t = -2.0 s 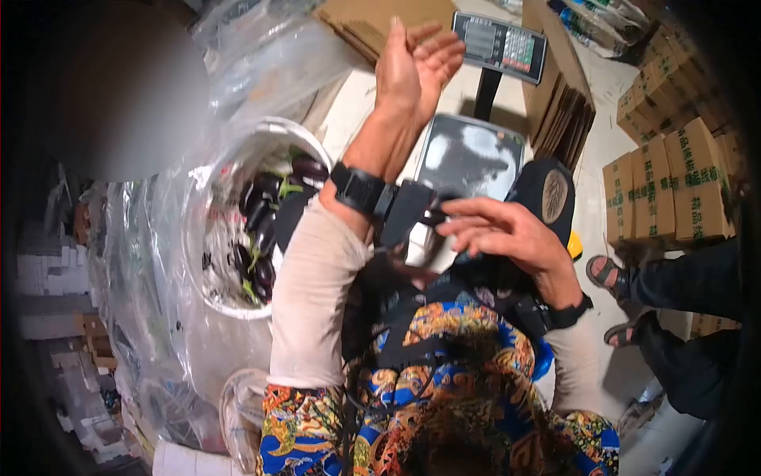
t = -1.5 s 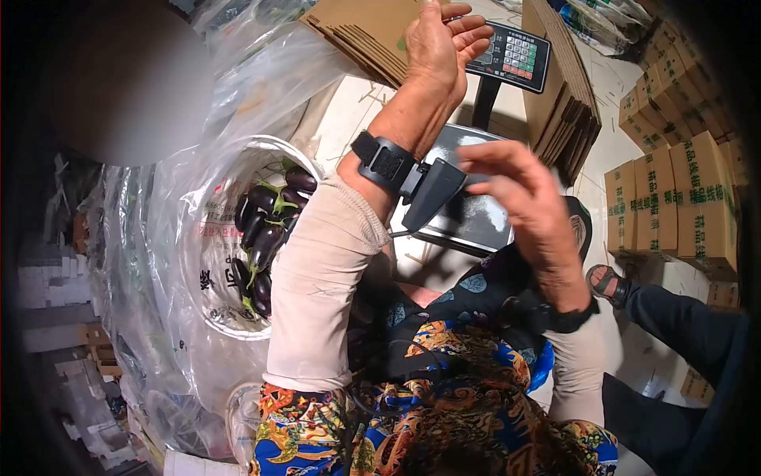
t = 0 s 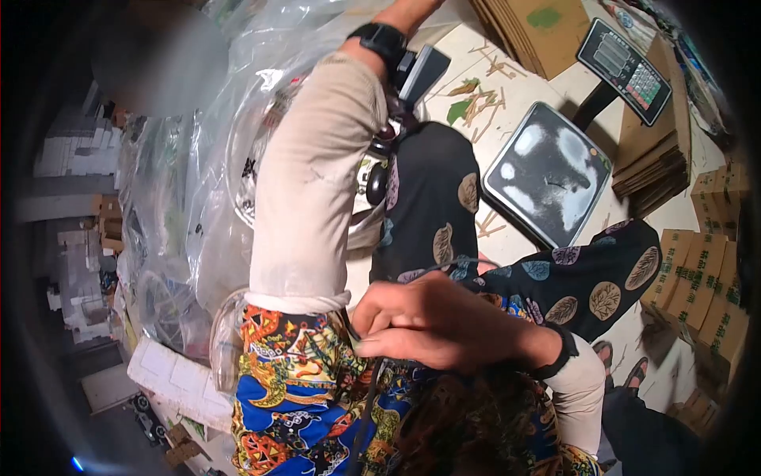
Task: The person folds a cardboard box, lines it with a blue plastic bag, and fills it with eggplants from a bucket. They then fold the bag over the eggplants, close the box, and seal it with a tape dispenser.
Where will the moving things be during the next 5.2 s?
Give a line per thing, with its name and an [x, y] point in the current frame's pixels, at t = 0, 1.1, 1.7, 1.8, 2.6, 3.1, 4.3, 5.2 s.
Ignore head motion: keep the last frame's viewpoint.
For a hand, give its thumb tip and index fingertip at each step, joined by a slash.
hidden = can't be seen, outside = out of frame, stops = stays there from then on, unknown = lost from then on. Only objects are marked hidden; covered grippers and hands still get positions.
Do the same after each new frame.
brown cardboard box: hidden hidden [691, 171] [683, 165] [694, 168] hidden [590, 153] [632, 180]

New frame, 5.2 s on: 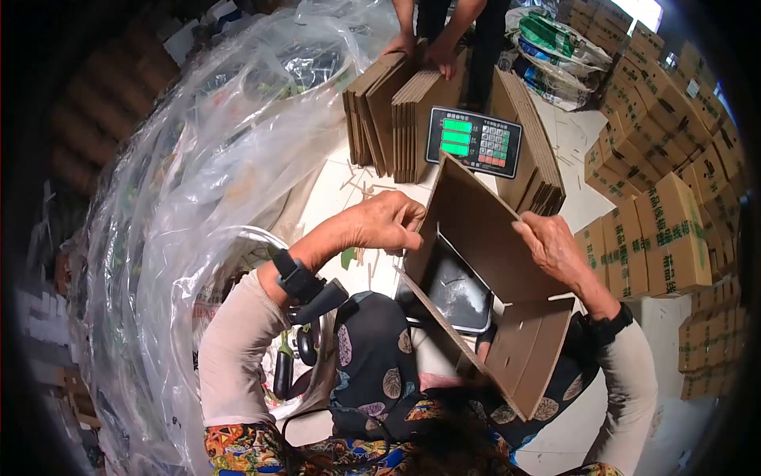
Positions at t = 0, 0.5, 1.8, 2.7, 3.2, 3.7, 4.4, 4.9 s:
brown cardboard box: [487, 286] [485, 277] [474, 260] [464, 255] [469, 258] [474, 258] [471, 270] [477, 267]
left hand: [411, 243]/[397, 236] [430, 275]/[423, 265] [409, 206]/[431, 207] [395, 183]/[401, 188] [430, 192]/[426, 184] [436, 192]/[430, 185] [435, 188]/[430, 194] [442, 189]/[437, 193]
right hand: [519, 225]/[531, 234] [532, 226]/[543, 233] [459, 274]/[446, 239] [468, 283]/[482, 225] [538, 213]/[535, 204] [508, 248]/[528, 222] [550, 283]/[560, 270] [549, 308]/[560, 306]

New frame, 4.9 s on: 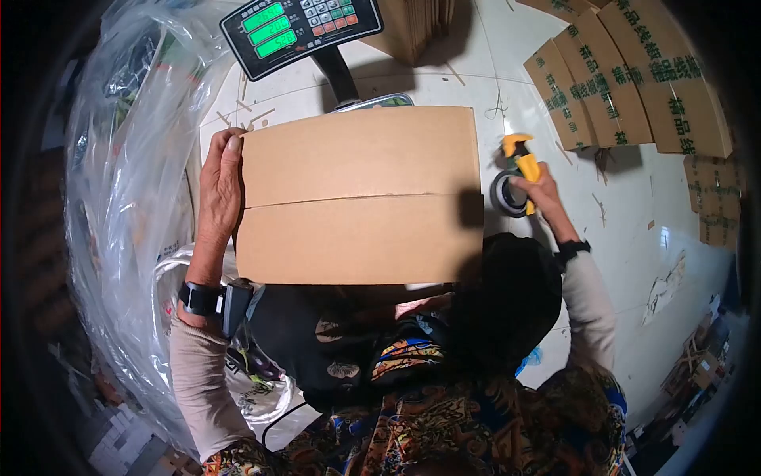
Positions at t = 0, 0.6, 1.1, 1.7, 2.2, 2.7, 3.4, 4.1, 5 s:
brown cardboard box: [359, 196] [306, 223] [294, 226] [216, 283] [216, 283] [216, 283] [216, 283] [216, 283] [318, 206]
yellow tape dispenser: [517, 176] [173, 279] [150, 272] [138, 285] [148, 285] [142, 299] [131, 305] [151, 301] [161, 275]
thin cardboard scrap: hidden [251, 240] [247, 232] [194, 213] [167, 203] hidden hidden hidden hidden
left hand: [236, 137]/[246, 138] [214, 152]/[234, 139] [211, 152]/[240, 148] [166, 229]/[200, 196] [179, 225]/[182, 216] [171, 240]/[202, 231] [182, 215]/[201, 219] [172, 222]/[182, 226] [270, 196]/[271, 200]
right hand: [514, 181]/[530, 171] [298, 241]/[292, 150] [280, 238]/[274, 149] [263, 248]/[243, 178] [276, 251]/[250, 177] [260, 256]/[230, 193] [240, 272]/[215, 210] [263, 261]/[241, 202] [257, 248]/[232, 195]

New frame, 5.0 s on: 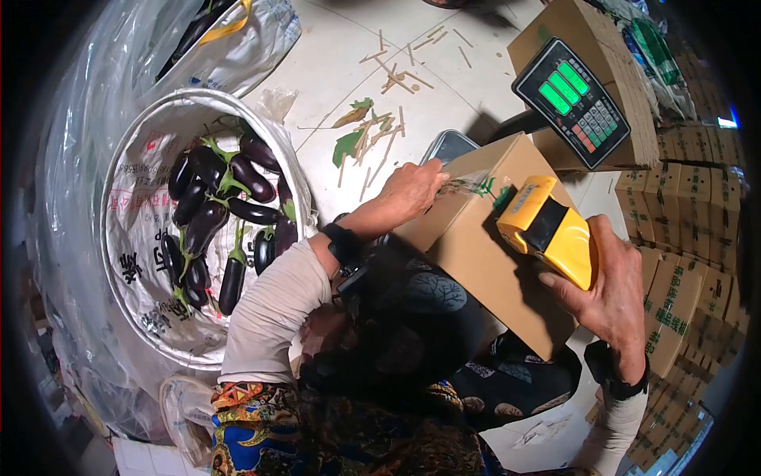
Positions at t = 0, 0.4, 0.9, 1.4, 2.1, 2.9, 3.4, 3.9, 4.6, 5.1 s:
brown cardboard box: [493, 238] [485, 235] [489, 233] [524, 268] [570, 292] [562, 285] [546, 276] [540, 272] [545, 264] [546, 247]
yellow tape dispenser: [548, 233] [547, 236] [549, 232] [574, 244] [598, 335] [561, 327] [552, 316] [521, 323] stops
left hand: [443, 178]/[432, 177] [431, 181]/[421, 176] [452, 153]/[452, 162] [540, 161]/[527, 120] [544, 163]/[529, 127] [548, 163]/[528, 126] [534, 151]/[520, 118] [540, 158]/[524, 123] [535, 148]/[506, 119] [464, 97]/[462, 110]
right hand: [552, 278]/[588, 240] [551, 277]/[587, 239] [552, 275]/[587, 239] [568, 284]/[598, 249] [579, 351]/[601, 331] [547, 340]/[563, 331] [543, 313]/[544, 302] [521, 319]/[522, 320] [561, 252]/[553, 240] [593, 249]/[579, 236]

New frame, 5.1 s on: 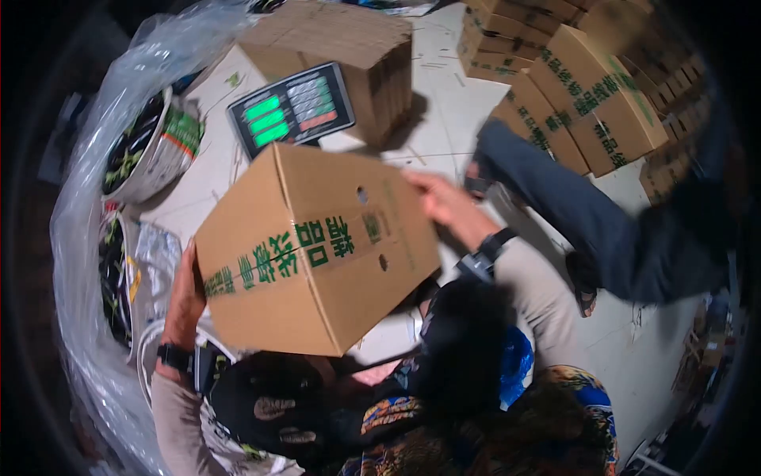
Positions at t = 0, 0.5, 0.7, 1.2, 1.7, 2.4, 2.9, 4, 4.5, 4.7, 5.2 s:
brown cardboard box: [315, 248] [293, 291] [328, 275] [334, 267] [339, 258] [354, 297] [387, 301] stops
blue plastic bag: hidden hidden hidden hidden hidden hidden [509, 417] [498, 423] [486, 427] [490, 416] [513, 394]
left hand: [193, 243]/[215, 236] [232, 268]/[213, 248] [296, 280]/[263, 267] [262, 283]/[270, 270] [303, 275]/[284, 272] [297, 301]/[276, 282] [357, 364]/[351, 333] [438, 375]/[430, 352] [436, 372]/[429, 349] [438, 370]/[428, 348] [444, 373]/[436, 350]
right hand: [408, 172]/[393, 177] [325, 371]/[310, 359] [336, 371]/[329, 349] [402, 217]/[398, 220] [378, 237]/[391, 219] [396, 264]/[416, 244] [548, 357]/[548, 361] [458, 443]/[484, 414] [450, 421]/[456, 413] [489, 409]/[495, 402] [513, 385]/[509, 380]

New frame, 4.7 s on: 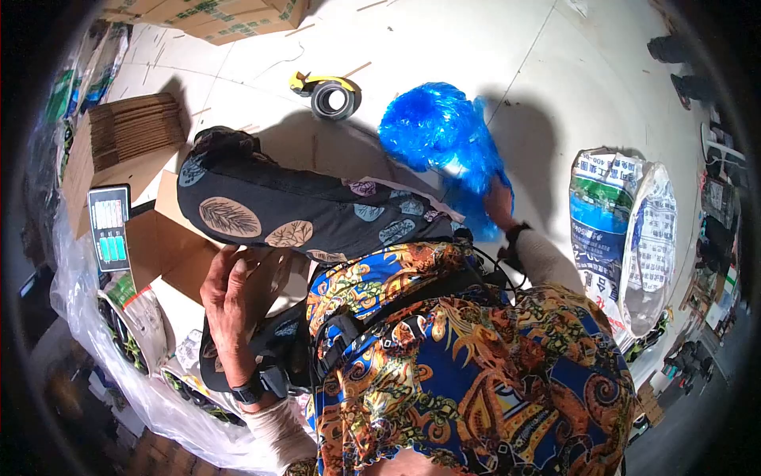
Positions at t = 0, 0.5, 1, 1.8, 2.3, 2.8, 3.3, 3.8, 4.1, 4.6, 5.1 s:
blue plastic bag: [482, 202] [460, 165] [110, 268] [113, 362] [143, 353] [142, 367] [141, 369] [155, 370] [192, 396] [205, 405] [201, 420]
left hand: [243, 261]/[242, 246] [238, 263]/[236, 246] [220, 223]/[200, 165] [120, 382]/[115, 361] [166, 333]/[179, 318] [193, 342]/[175, 327] [158, 352]/[156, 341] [180, 404]/[174, 398] [207, 407]/[203, 401] [199, 415]/[195, 406] [194, 404]/[191, 394]
right hand: [486, 192]/[485, 180] [467, 153]/[464, 150] [225, 221]/[203, 181] [175, 301]/[178, 297] [137, 287]/[144, 283] [127, 311]/[125, 299] [125, 296]/[120, 288] [138, 171]/[132, 174] [237, 67]/[237, 72] [200, 337]/[188, 303] [163, 351]/[181, 316]

